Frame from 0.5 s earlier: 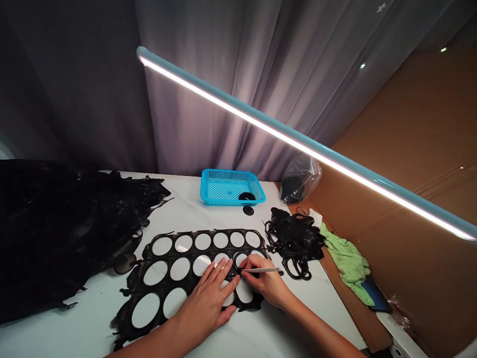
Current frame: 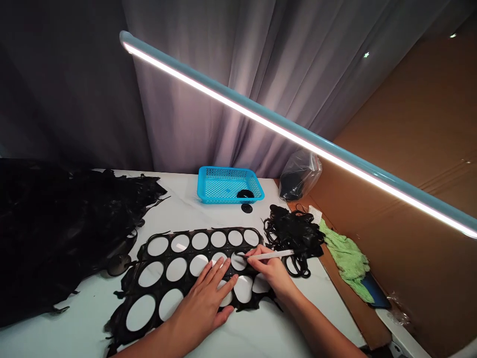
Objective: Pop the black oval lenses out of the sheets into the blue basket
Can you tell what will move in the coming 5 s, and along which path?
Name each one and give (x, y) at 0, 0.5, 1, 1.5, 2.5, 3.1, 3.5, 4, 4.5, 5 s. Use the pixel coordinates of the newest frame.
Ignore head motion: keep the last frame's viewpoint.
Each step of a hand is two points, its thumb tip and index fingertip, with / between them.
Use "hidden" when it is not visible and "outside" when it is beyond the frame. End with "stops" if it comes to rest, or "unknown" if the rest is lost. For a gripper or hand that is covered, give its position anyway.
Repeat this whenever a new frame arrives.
slim metal tweezers: (271, 255) (276, 246) (261, 267) (264, 258) (250, 242) (276, 211) (244, 228) (232, 243) (232, 248) (266, 211)
bunch of thin black rubber rings: (243, 256) (254, 255) (242, 255) (252, 239) (236, 238) (264, 209) (226, 239) (218, 240) (217, 240) (252, 208)
left hand: (230, 302)/(241, 278) (231, 302)/(244, 279) (229, 302)/(241, 275) (228, 304)/(240, 276) (230, 279)/(236, 255) (231, 281)/(236, 254) (214, 279)/(218, 253) stops
right hand: (248, 258)/(254, 263) (256, 251)/(263, 256) (243, 269)/(249, 276) (255, 245)/(254, 249) (236, 246)/(243, 249) (262, 210)/(266, 216) (225, 236)/(233, 237) (218, 249)/(225, 253) (218, 252)/(221, 257) (250, 211)/(254, 216)

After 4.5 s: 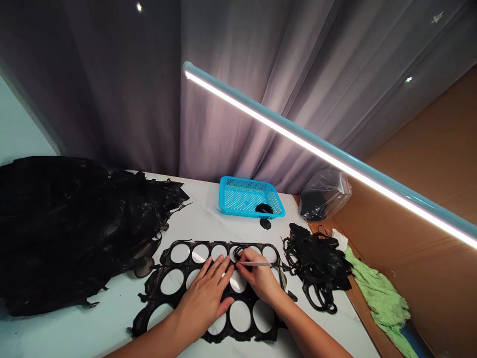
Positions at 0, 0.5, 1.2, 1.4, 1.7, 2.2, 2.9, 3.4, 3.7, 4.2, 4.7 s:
slim metal tweezers: (253, 264) (291, 229) (260, 291) (259, 290) (250, 317) (291, 279) (267, 333) (276, 302) (274, 297) (300, 308) (262, 329)
bunch of thin black rubber rings: (238, 253) (276, 224) (241, 275) (240, 275) (236, 283) (257, 284) (240, 312) (268, 304) (263, 303) (271, 307) (239, 305)
left hand: (232, 295)/(239, 269) (231, 293)/(238, 265) (225, 329)/(237, 295) (225, 328)/(237, 295) (224, 329)/(236, 296) (222, 310)/(232, 286) outside/(239, 337) stops
right hand: (239, 266)/(242, 271) (274, 226)/(277, 232) (240, 293)/(247, 299) (241, 292)/(247, 298) (243, 289)/(243, 296) (264, 280)/(272, 288) (243, 325)/(254, 332) (278, 296)/(277, 292) (278, 291)/(283, 291) (266, 310)/(273, 318) (240, 327)/(247, 339)

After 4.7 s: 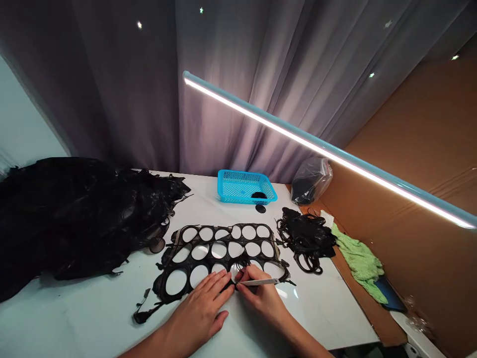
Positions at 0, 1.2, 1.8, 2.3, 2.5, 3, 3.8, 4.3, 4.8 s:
slim metal tweezers: (258, 282) (244, 270) (240, 285) (242, 284) (275, 229) (240, 244) (237, 268) (258, 215) (236, 235)
bunch of thin black rubber rings: (238, 267) (230, 265) (230, 266) (231, 258) (260, 222) (227, 246) (227, 241) (238, 222) (225, 229)
left hand: (222, 309)/(238, 288) (206, 313)/(221, 293) (205, 314)/(219, 291) (204, 312)/(219, 292) (202, 316)/(219, 295) (209, 281)/(220, 265) (207, 285)/(221, 264) (216, 261)/(221, 242) (215, 267)/(221, 247)
right hand: (240, 283)/(246, 290) (225, 283)/(233, 284) (223, 287)/(228, 293) (237, 267)/(236, 272) (259, 227)/(261, 233) (224, 251)/(231, 255) (232, 250)/(230, 254) (241, 218)/(247, 223) (223, 243)/(229, 245)

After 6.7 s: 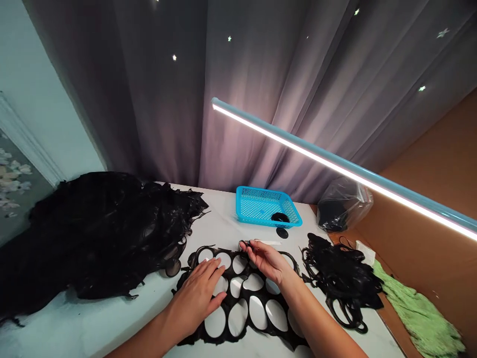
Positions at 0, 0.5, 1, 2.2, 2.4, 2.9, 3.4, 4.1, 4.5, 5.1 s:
slim metal tweezers: (265, 243) (238, 262) (236, 267) (221, 261) (219, 266) (215, 281) (244, 258) (258, 267) (262, 267) (255, 271)
bunch of thin black rubber rings: (245, 247) (226, 257) (224, 258) (211, 253) (210, 253) (210, 250) (224, 277) (232, 278) (235, 277) (230, 277)
left hand: (223, 292)/(228, 271) (214, 304)/(220, 276) (214, 305)/(221, 277) (200, 308)/(206, 283) (199, 310)/(206, 283) (199, 310)/(206, 284) (204, 293)/(210, 260) (235, 281)/(235, 266) (232, 282)/(237, 251) (238, 264)/(233, 250)
right hand: (249, 243)/(254, 242) (223, 269)/(229, 272) (222, 272)/(224, 278) (204, 271)/(211, 273) (204, 272)/(209, 276) (211, 262)/(213, 269) (228, 270)/(236, 270) (237, 290)/(245, 286) (246, 283)/(252, 280) (243, 289)/(246, 284)

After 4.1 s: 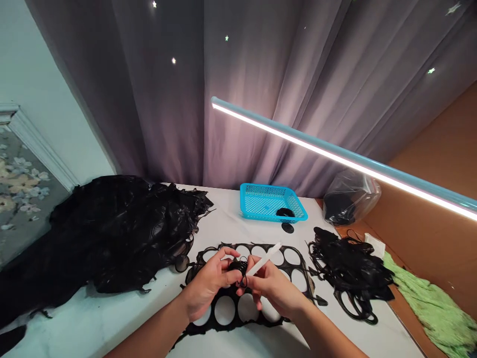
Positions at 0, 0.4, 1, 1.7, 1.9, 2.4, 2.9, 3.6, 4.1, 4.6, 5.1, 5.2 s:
slim metal tweezers: (263, 260) (267, 259) (260, 263) (264, 262) (265, 259) (246, 283) (242, 308) (256, 239) (268, 237) (249, 235) (256, 232) (260, 230)
bunch of thin black rubber rings: (238, 271) (241, 269) (236, 269) (241, 269) (248, 267) (236, 268) (233, 271) (244, 247) (246, 246) (233, 251) (236, 242) (234, 238)
left hand: (241, 273)/(241, 259) (238, 273)/(242, 245) (243, 256)/(238, 244) (232, 251)/(235, 247) (231, 268)/(232, 260) (221, 328)/(232, 303) (219, 330)/(230, 306) (216, 313)/(228, 297) (229, 305)/(238, 275) stops
right hand: (243, 281)/(252, 278) (252, 274)/(258, 272) (249, 279)/(252, 276) (259, 268)/(259, 270) (260, 261)/(263, 262) (230, 292)/(232, 295) (228, 293)/(230, 299) (242, 245)/(248, 248) (252, 243)/(256, 244) (233, 240)/(234, 241) (235, 233)/(239, 233) (239, 230)/(243, 230)

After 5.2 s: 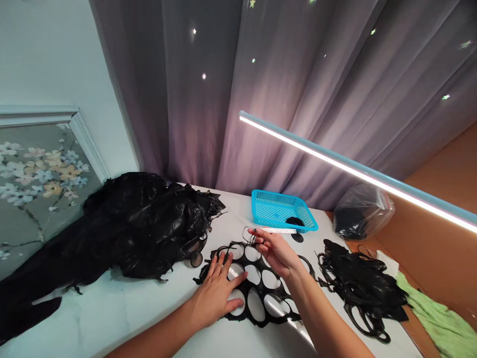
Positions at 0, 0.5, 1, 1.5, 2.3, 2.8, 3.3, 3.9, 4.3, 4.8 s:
slim metal tweezers: (277, 231) (277, 248) (279, 253) (275, 254) (238, 275) (237, 278) (262, 231) (274, 260) (262, 280) (252, 309)
bunch of thin black rubber rings: (251, 236) (255, 261) (264, 261) (257, 262) (228, 260) (227, 261) (267, 221) (256, 269) (250, 274) (241, 286)
left hand: (239, 300)/(249, 274) (242, 262)/(247, 250) (258, 261)/(260, 248) (225, 281)/(235, 272) (209, 309)/(221, 299) (207, 309)/(221, 299) (206, 308)/(222, 297) (214, 325)/(230, 313) (221, 338)/(233, 315) (220, 337)/(230, 315)
right hand: (257, 228)/(259, 229) (266, 254)/(268, 255) (274, 254)/(275, 253) (253, 262)/(259, 264) (222, 283)/(222, 287) (222, 283)/(223, 286) (255, 233)/(257, 240) (260, 262)/(265, 263) (243, 297)/(250, 298) (237, 311)/(239, 317)

